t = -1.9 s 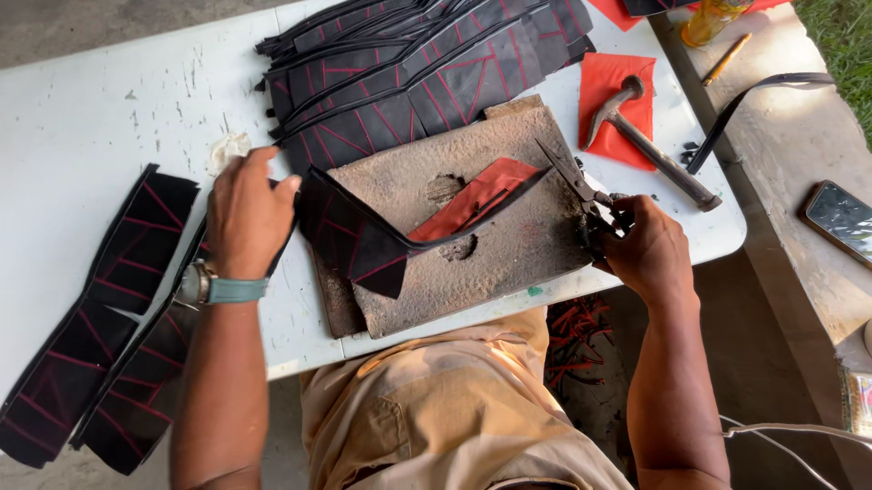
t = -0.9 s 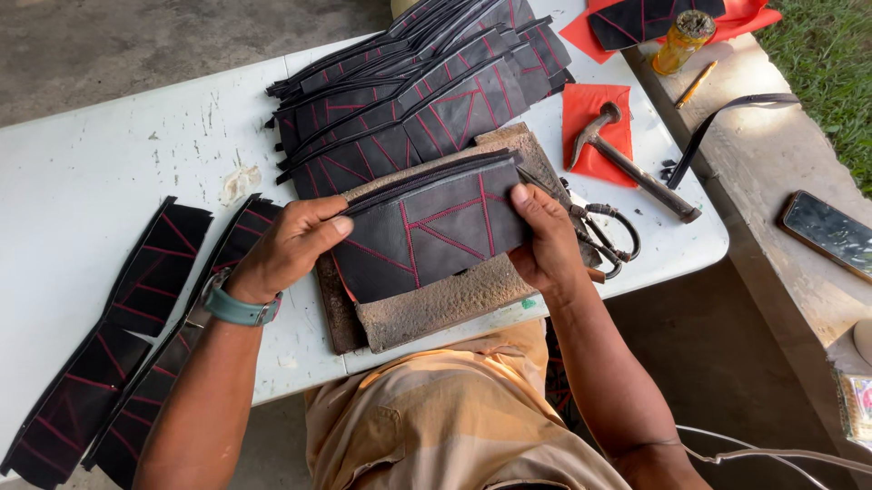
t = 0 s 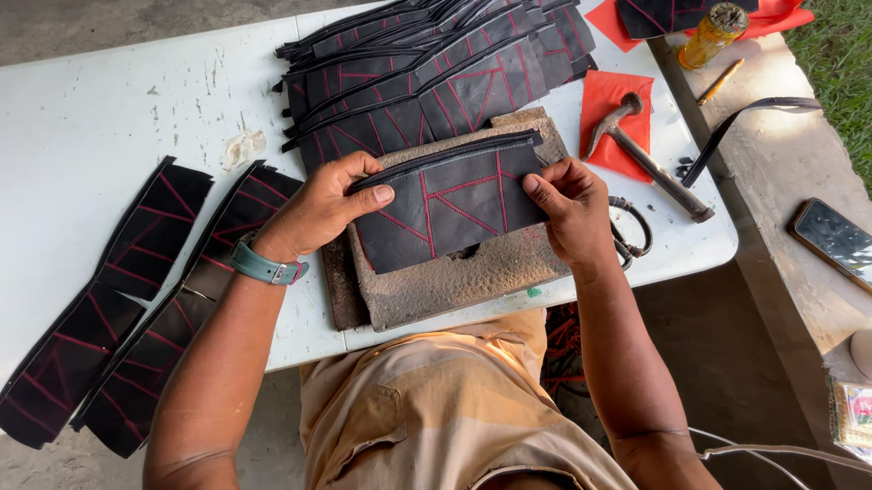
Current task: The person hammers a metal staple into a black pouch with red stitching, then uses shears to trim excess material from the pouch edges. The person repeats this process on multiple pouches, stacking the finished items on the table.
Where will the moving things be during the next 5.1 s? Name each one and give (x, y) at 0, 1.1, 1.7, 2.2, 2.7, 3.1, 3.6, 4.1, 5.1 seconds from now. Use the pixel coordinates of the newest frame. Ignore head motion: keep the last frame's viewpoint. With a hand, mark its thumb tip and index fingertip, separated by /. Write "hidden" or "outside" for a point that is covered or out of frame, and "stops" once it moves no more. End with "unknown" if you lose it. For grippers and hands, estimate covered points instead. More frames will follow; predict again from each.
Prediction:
black zippered pouch with red stitching: (447, 204) (467, 130) (474, 122) (463, 124) (451, 123) (465, 125) (467, 123) (464, 122) (520, 124)
metal shears with wrapped handles: (616, 229) (593, 195) (696, 202) (518, 202) (514, 266) (511, 249) (509, 248) (510, 246) (497, 261)
left hand: (391, 195)/(390, 190) (439, 202)/(456, 192) (472, 195)/(486, 157) (465, 206)/(475, 170) (449, 183)/(462, 140) (460, 176)/(469, 116) (458, 179)/(464, 119) (457, 182)/(473, 144) (455, 193)/(480, 151)
right hand: (532, 180)/(543, 183) (592, 214)/(609, 190) (613, 236)/(629, 234) (437, 243)/(451, 231) (490, 307)/(488, 284) (487, 286)/(482, 251) (483, 281)/(490, 251) (485, 279)/(503, 276) (509, 314)/(502, 286)

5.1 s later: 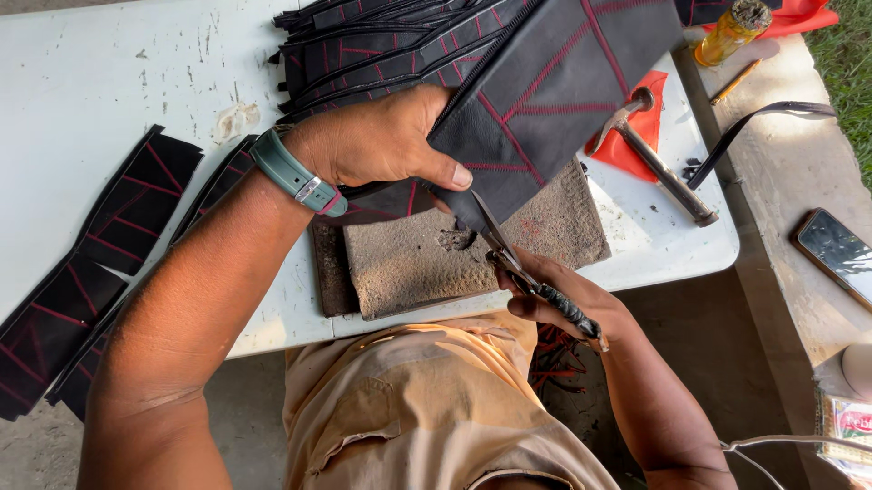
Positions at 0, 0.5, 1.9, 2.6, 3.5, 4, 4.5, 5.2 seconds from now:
black zippered pouch with red stitching: (538, 116) (542, 122) (462, 102) (449, 106) (453, 111) (424, 136) (427, 157) (420, 193)
metal shears with wrapped handles: (507, 259) (508, 255) (509, 247) (509, 240) (510, 238) (537, 228) (537, 227) (567, 208)
left hand: (467, 184)/(495, 141) (471, 182)/(498, 140) (454, 163)/(465, 137) (461, 174)/(469, 147) (468, 172)/(476, 146) (480, 215)/(471, 179) (489, 228)/(475, 194) (427, 168)/(449, 141)
right hand: (511, 312)/(505, 282) (512, 306)/(510, 282) (508, 298)/(490, 264) (501, 286)/(483, 251) (500, 280)/(494, 257) (516, 275)/(492, 233) (506, 268)/(486, 217) (524, 258)/(520, 253)

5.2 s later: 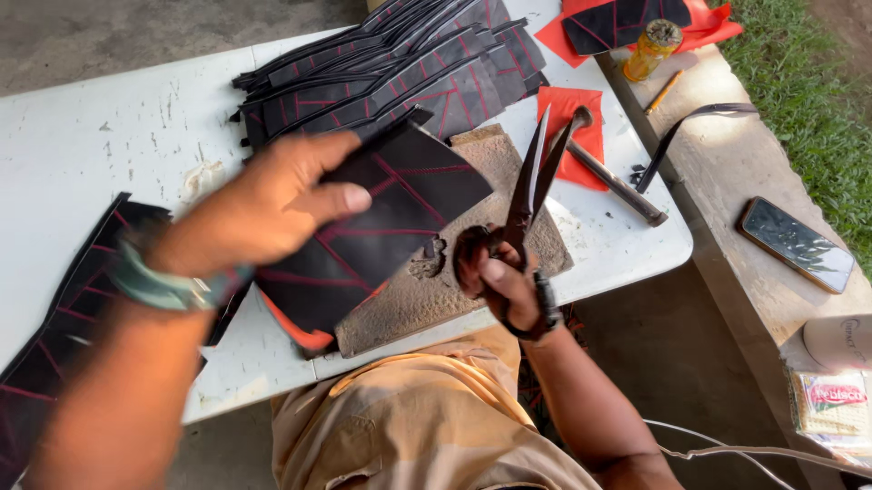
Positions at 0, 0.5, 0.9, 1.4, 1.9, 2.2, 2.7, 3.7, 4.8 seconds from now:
black zippered pouch with red stitching: (375, 225) (339, 219) (353, 212) (357, 216) (361, 216) (360, 225) (359, 223) (445, 292) (498, 322)
metal shears with wrapped handles: (518, 225) (485, 266) (484, 268) (482, 268) (488, 261) (483, 264) (487, 265) (508, 239) (486, 195)
left hand: (377, 202)/(397, 175) (373, 192)/(381, 175) (375, 183)/(379, 172) (377, 186)/(363, 179) (380, 187)/(375, 176) (383, 193)/(391, 179) (384, 195)/(390, 184) (497, 199)/(475, 188) (482, 205)/(467, 202)
right hand: (484, 275)/(482, 271) (481, 311)/(474, 279) (475, 310)/(467, 273) (472, 307)/(469, 274) (481, 301)/(497, 290) (476, 305)/(481, 281) (479, 306)/(487, 289) (495, 297)/(464, 246) (465, 289)/(450, 263)

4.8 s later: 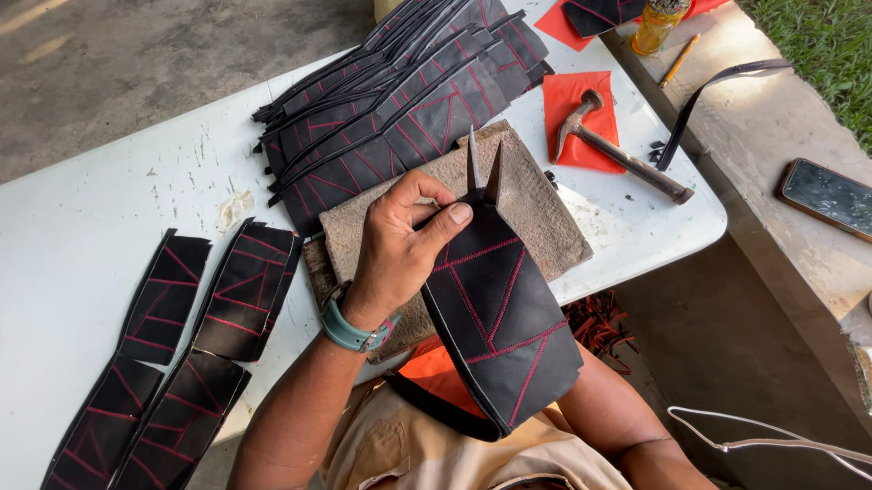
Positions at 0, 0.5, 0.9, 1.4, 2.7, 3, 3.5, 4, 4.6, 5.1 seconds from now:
black zippered pouch with red stitching: (497, 320) (491, 306) (489, 322) (496, 223) (463, 291) (502, 281) (519, 155) (490, 262) (461, 275) (439, 288)
metal shears with wrapped handles: (484, 197) (530, 181) (563, 170) (639, 113) (592, 183) (576, 176) stops
metal hammer: (620, 154) (620, 154) (620, 154) (620, 154) (620, 154) (620, 154) (620, 154) (620, 154) (667, 144) (627, 117)
left hand: (468, 208)/(455, 207) (461, 204)/(449, 199) (465, 218)/(470, 199) (476, 311)/(470, 297) (455, 282)/(456, 264) (479, 256)/(473, 254) (458, 252)/(427, 170) (440, 334)/(442, 262) (360, 326)/(332, 309) (331, 339)/(330, 310)
right hand: (479, 291)/(463, 267) (498, 230)/(479, 225) (490, 224)/(494, 201) (575, 127)/(582, 122) (610, 215)/(623, 186) (506, 174)/(469, 206) (546, 174)/(535, 137) (606, 162)/(621, 135) (645, 138)/(627, 109) (611, 133)/(623, 101)

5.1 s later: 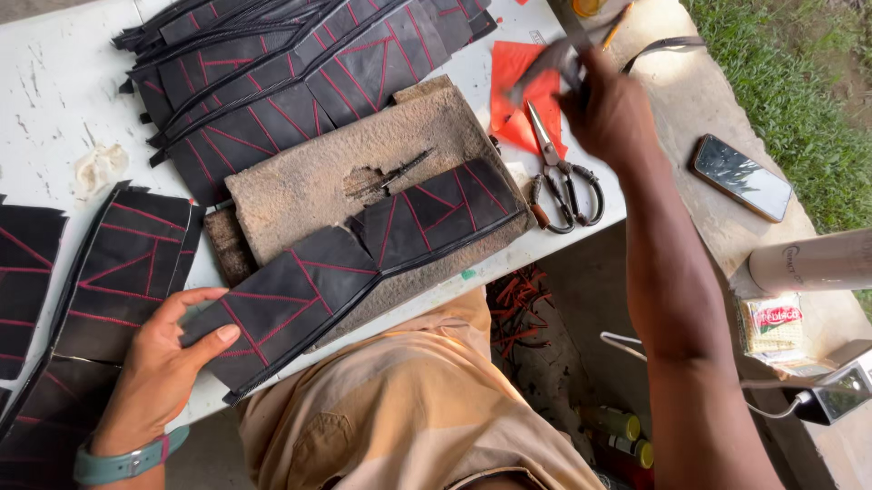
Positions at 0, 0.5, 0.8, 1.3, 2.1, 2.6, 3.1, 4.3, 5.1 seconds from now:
black zippered pouch with red stitching: (365, 261) (360, 266) (380, 257) (405, 249) (424, 222) (434, 222) (438, 223) (420, 241) (385, 209)
metal hammer: (572, 75) (587, 200) (576, 208) (561, 213) (393, 248) (406, 271) (448, 258) (551, 206) (536, 208)
left hand: (234, 330)/(229, 294) (244, 335)/(240, 297) (267, 320)/(263, 282) (296, 293)/(287, 257) (320, 258)/(325, 232) (325, 255)/(330, 230) (326, 262)/(329, 236) (297, 275)/(302, 246) (396, 170)/(399, 154)
right hand: (558, 93)/(574, 57) (567, 204)/(576, 205) (557, 202)/(559, 198) (539, 204)/(551, 203) (442, 229)/(419, 214) (401, 270)/(377, 246) (446, 245)/(438, 242) (531, 193)/(525, 183) (507, 254)/(537, 196)

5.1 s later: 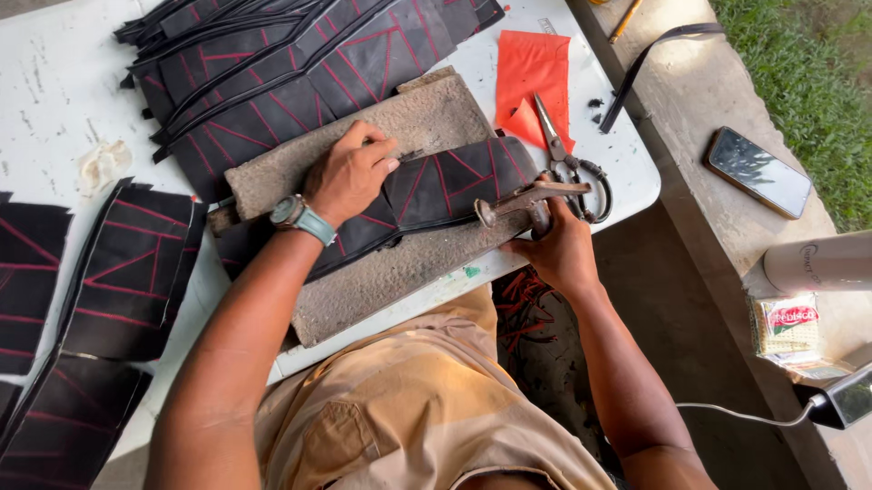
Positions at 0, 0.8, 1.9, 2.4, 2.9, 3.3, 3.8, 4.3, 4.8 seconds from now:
black zippered pouch with red stitching: (381, 207) (334, 252) stops
metal hammer: (534, 207) (536, 209) (643, 142) (731, 96) (746, 84) (756, 76) (681, 150) (670, 171) (552, 161)
thin metal punch: (398, 157) (411, 187) (473, 184) (489, 183) (505, 196) (497, 198) (517, 187) (443, 165) (362, 235)
left hand: (393, 166)/(396, 149) (412, 193)/(408, 180) (485, 194)/(479, 190) (494, 200)/(489, 179) (496, 210)/(504, 180) (490, 213)/(497, 185) (512, 198)/(512, 184) (453, 161)/(444, 167) (375, 239)/(368, 240)
right hand: (507, 249)/(538, 191) (514, 226)/(518, 196) (604, 150)/(619, 145) (688, 99)/(709, 78) (750, 82)/(729, 99) (683, 146)/(693, 156) (652, 154)/(670, 151) (635, 170)/(650, 164) (523, 165)/(524, 160)

